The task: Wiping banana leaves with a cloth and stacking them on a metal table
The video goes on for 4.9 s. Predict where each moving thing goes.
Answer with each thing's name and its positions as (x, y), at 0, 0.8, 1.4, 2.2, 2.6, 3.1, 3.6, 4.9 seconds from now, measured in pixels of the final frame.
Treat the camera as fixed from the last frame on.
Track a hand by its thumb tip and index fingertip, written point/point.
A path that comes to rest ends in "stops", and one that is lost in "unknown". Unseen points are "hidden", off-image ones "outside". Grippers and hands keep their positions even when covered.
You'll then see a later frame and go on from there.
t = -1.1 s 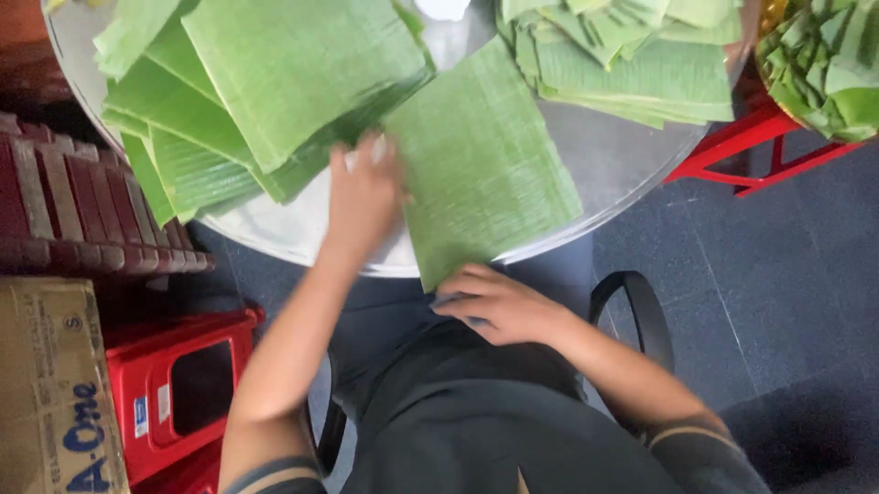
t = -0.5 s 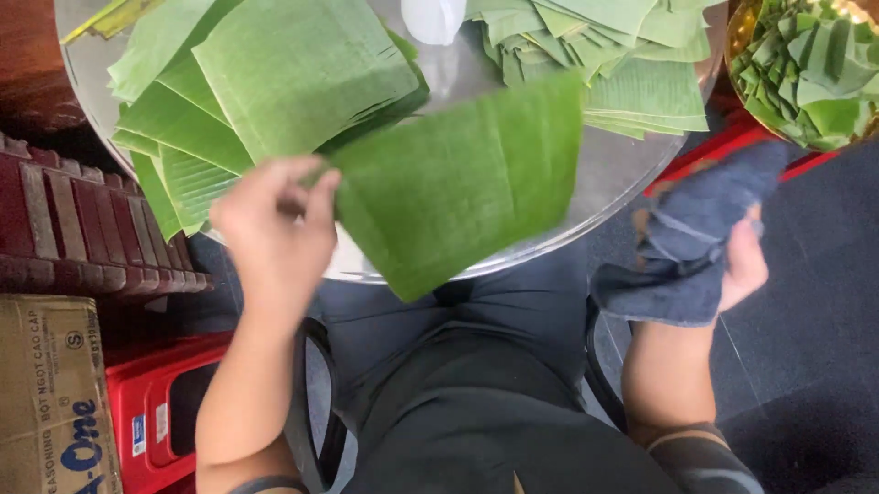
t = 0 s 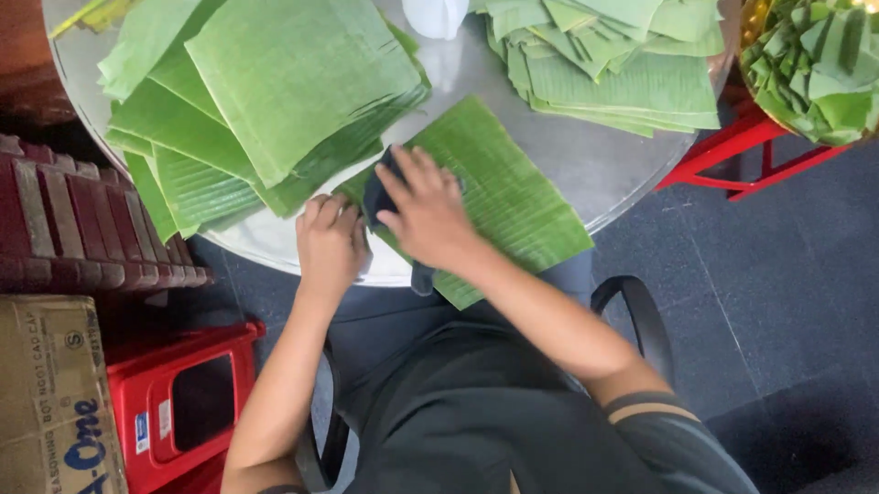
dark blue cloth: (391, 206) (385, 220) (439, 258) (638, 171) (643, 165) (680, 200) (421, 189) (462, 108)
glossy green banana leaf piece: (481, 199) (471, 191) (468, 188) (328, 98) (291, 98) stops
pale green banana leaf piece: hidden hidden hidden outside outside (566, 101) (480, 196) (472, 189)
left hand: (356, 218)/(357, 213) (361, 230)/(355, 217) (377, 214)/(358, 177) (361, 17)/outside (626, 32)/(634, 29) (490, 178)/(488, 182) (382, 225)/(379, 217) (405, 212)/(380, 187)
right hand: (386, 212)/(383, 166) (395, 232)/(384, 202) (451, 266)/(432, 252) (655, 176)/(650, 161) (659, 181)/(651, 168) (702, 205)/(686, 191) (395, 201)/(372, 181) (437, 130)/(425, 120)

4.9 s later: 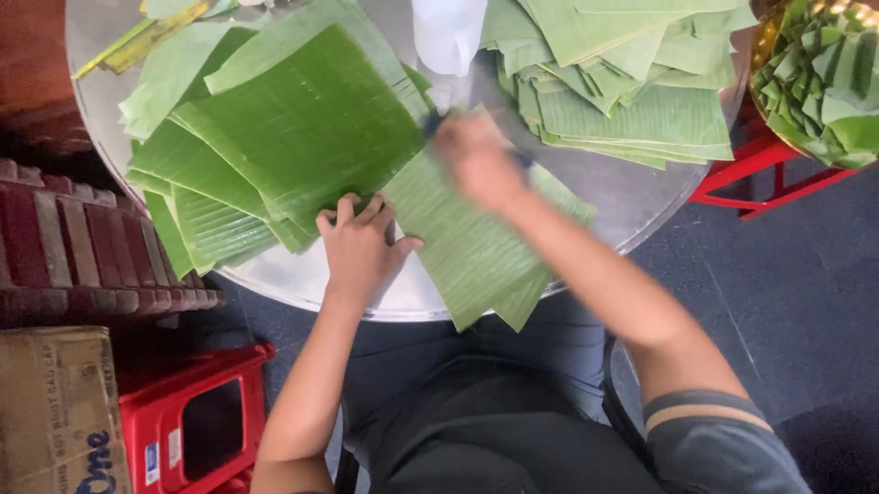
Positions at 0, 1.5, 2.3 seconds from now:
dark blue cloth: (474, 141) (464, 221) (515, 280)
pale green banana leaf piece: (483, 222) (487, 197) (491, 190)
left hand: (416, 243)/(392, 219) (403, 226)/(388, 198) (424, 251)/(409, 212)
right hand: (448, 162)/(436, 153) (433, 235)/(422, 207) (470, 312)/(465, 316)

